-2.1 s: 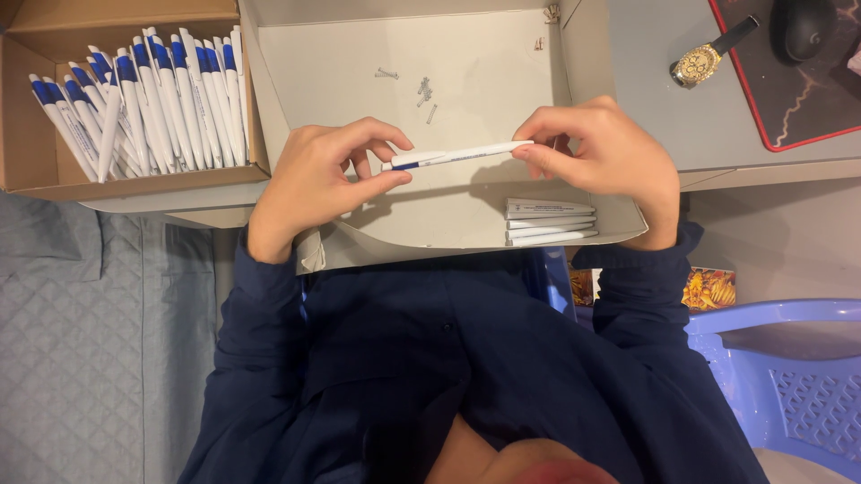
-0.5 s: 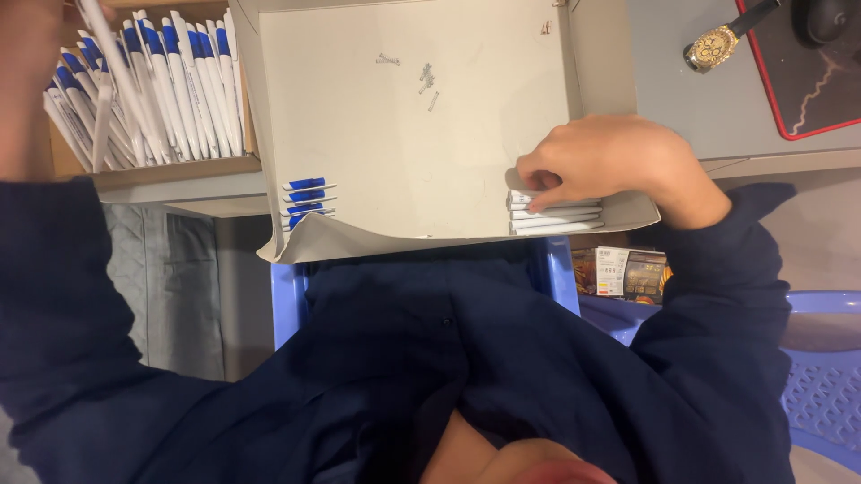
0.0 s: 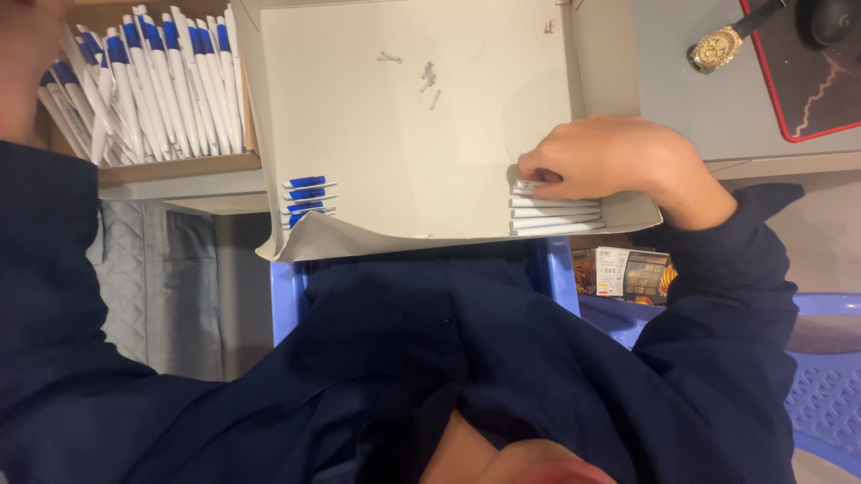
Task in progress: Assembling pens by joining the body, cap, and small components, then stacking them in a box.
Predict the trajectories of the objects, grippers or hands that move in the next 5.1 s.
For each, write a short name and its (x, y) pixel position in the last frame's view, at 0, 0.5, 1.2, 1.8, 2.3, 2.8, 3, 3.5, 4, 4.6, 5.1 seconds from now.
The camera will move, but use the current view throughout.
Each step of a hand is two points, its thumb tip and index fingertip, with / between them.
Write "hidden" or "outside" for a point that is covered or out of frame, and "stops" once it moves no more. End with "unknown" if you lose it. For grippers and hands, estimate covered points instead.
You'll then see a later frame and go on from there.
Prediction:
white pen barrel: (538, 186) (539, 183) (544, 183) (542, 183) (542, 182) (540, 180) (540, 180) (537, 160) (561, 110) (572, 110) (568, 114)
thin white ink refill: hidden hidden (412, 240) (414, 191) (415, 142) (429, 74) (445, 85) (447, 80) (502, 94) (523, 118) (515, 100)
right hand: (545, 197)/(547, 189) (540, 208)/(542, 186) (544, 205)/(544, 186) (545, 206)/(545, 187) (542, 196)/(565, 188) (539, 189)/(557, 185) (539, 187)/(554, 184) (536, 167)/(537, 163) (523, 129)/(523, 127) (521, 135)/(538, 142) (529, 131)/(539, 137)

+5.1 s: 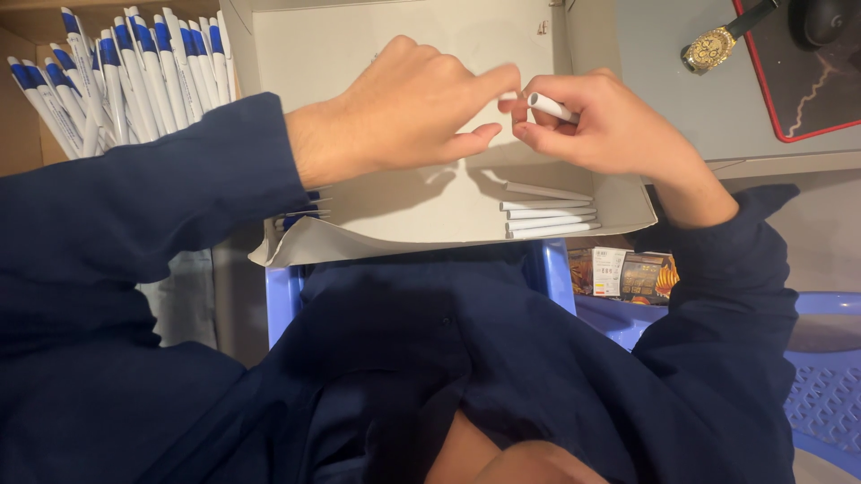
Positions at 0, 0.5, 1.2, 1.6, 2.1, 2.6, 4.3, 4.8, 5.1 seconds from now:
white pen barrel: (554, 109) (554, 110) (554, 115) (559, 112) (543, 115) (538, 129) (450, 135) (440, 142) (441, 140)
thin white ink refill: (506, 97) (485, 113) (492, 127) (506, 128) (469, 98) (484, 115) hidden hidden hidden
small metal spring: hidden (508, 117) (508, 128) (517, 128) (494, 103) (498, 118) hidden hidden hidden
small brown click component: (541, 28) (541, 28) (541, 28) (541, 28) (541, 28) (541, 28) (541, 28) (524, 48) (515, 59)
left hand: (493, 124)/(493, 94) (447, 119)/(453, 114) (480, 132)/(449, 127) (506, 138)/(507, 111) (469, 104)/(464, 92) (475, 116)/(463, 108) (395, 88)/(410, 113) (409, 103)/(412, 130) (424, 102)/(455, 109)
right hand: (520, 128)/(530, 134) (524, 119)/(513, 126) (517, 130)/(508, 131) (513, 134)/(520, 125) (518, 124)/(505, 126) (513, 140)/(525, 153) unknown

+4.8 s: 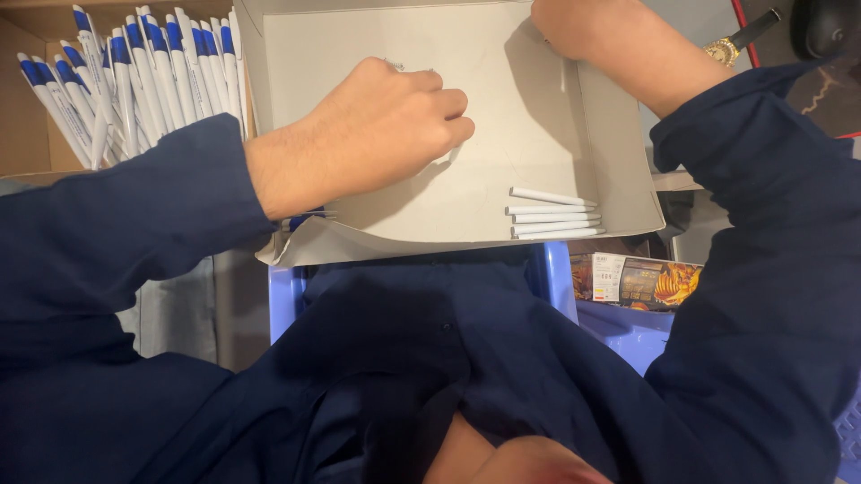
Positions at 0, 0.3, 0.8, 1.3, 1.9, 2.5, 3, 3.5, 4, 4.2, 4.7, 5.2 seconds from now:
white pen barrel: (445, 151) (446, 149) (456, 145) (458, 148) (460, 144) (459, 133) (455, 139) (456, 144) (474, 115) (486, 111) (496, 121) (499, 127)
blue pen cap with white clip: hidden hidden hidden hidden hidden (306, 188) (309, 188) (335, 149) (405, 97) (414, 109) (431, 118) (438, 127)
small brown click component: (532, 60) (522, 71) (506, 88) (490, 110) (473, 124) (466, 102) (461, 116) (462, 125) (441, 110) (442, 109) hidden hidden
left hand: (415, 112)/(418, 138) (430, 111)/(460, 119) (462, 129)/(437, 133) (464, 139)/(463, 134) (466, 137)/(463, 136) (373, 146)/(345, 124) (315, 205)/(304, 169) (333, 147)/(311, 141) (392, 102)/(395, 102) (400, 112)/(399, 120) (416, 123)/(414, 130) (425, 131)/(428, 132)

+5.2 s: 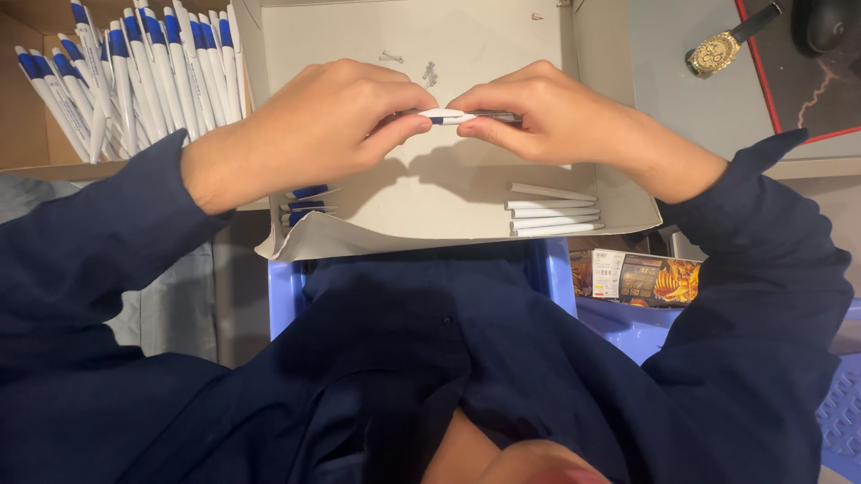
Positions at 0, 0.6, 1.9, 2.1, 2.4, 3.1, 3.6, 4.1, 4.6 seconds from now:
white pen barrel: (500, 118) (493, 108) (499, 111) (498, 113) (496, 119) (470, 123) (480, 131) (479, 131) (483, 123)
blue pen cap with white clip: (439, 117) (442, 113) (451, 114) (450, 114) (449, 120) (382, 133) (396, 147) (394, 139) (400, 128)
left hand: (426, 122)/(429, 123) (431, 118)/(395, 145) (440, 121)/(416, 128) (441, 121)/(413, 128) (440, 127)/(411, 138) (391, 143)/(387, 157) (414, 158)/(417, 156) (413, 156)/(416, 131) (403, 137)/(415, 117)
right hand: (463, 129)/(449, 122) (462, 121)/(466, 102) (467, 120)/(445, 83) (468, 123)/(442, 88) (464, 131)/(432, 76) (523, 135)/(510, 116) (527, 127)/(522, 130) (526, 129)/(527, 143) (532, 122)/(533, 138)

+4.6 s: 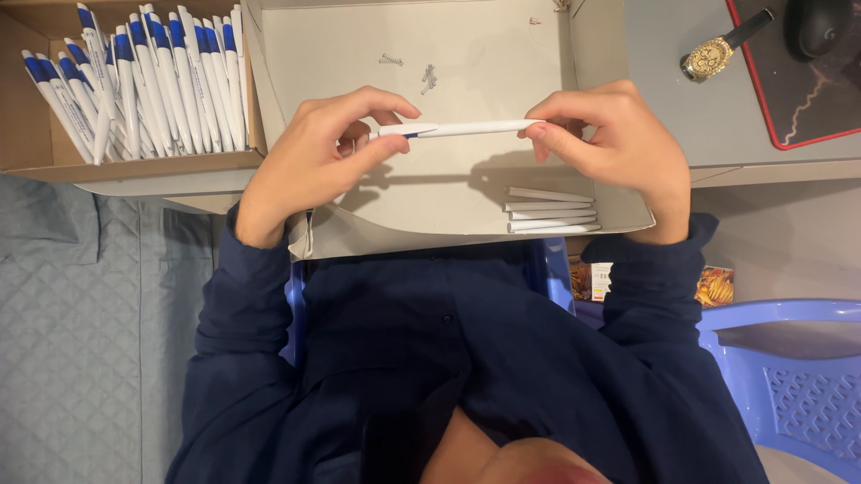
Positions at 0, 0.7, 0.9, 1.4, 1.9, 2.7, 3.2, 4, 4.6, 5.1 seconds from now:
left hand: (403, 141)/(415, 121) (400, 141)/(411, 121) (402, 143)/(410, 120) (406, 147)/(413, 129) (402, 143)/(408, 128) (392, 119)/(405, 124) (395, 122)/(399, 118) (397, 129)/(393, 111) (396, 139)/(400, 123) (381, 137)/(411, 114)
right hand: (529, 127)/(530, 143) (526, 135)/(530, 149) (526, 137)/(529, 149) (534, 133)/(538, 166) (526, 135)/(522, 150) (526, 130)/(525, 130) (525, 133)/(526, 135) (526, 129)/(528, 146) (538, 125)/(533, 160) (526, 125)/(524, 136)

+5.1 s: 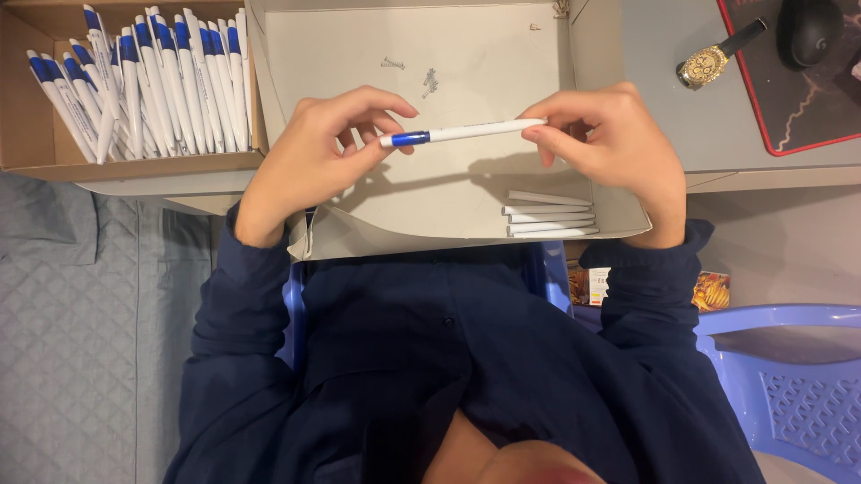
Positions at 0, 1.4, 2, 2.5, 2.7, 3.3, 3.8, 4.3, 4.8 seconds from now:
left hand: (383, 139)/(413, 117) (397, 128)/(406, 107) (402, 141)/(407, 111) stops
right hand: (526, 128)/(524, 139) (524, 135)/(530, 150) (530, 131)/(526, 152) (532, 128)/(527, 158) (531, 128)/(526, 158) (523, 138)/(528, 138) (520, 141)/(530, 142) (519, 144)/(526, 156) (530, 134)/(523, 163)

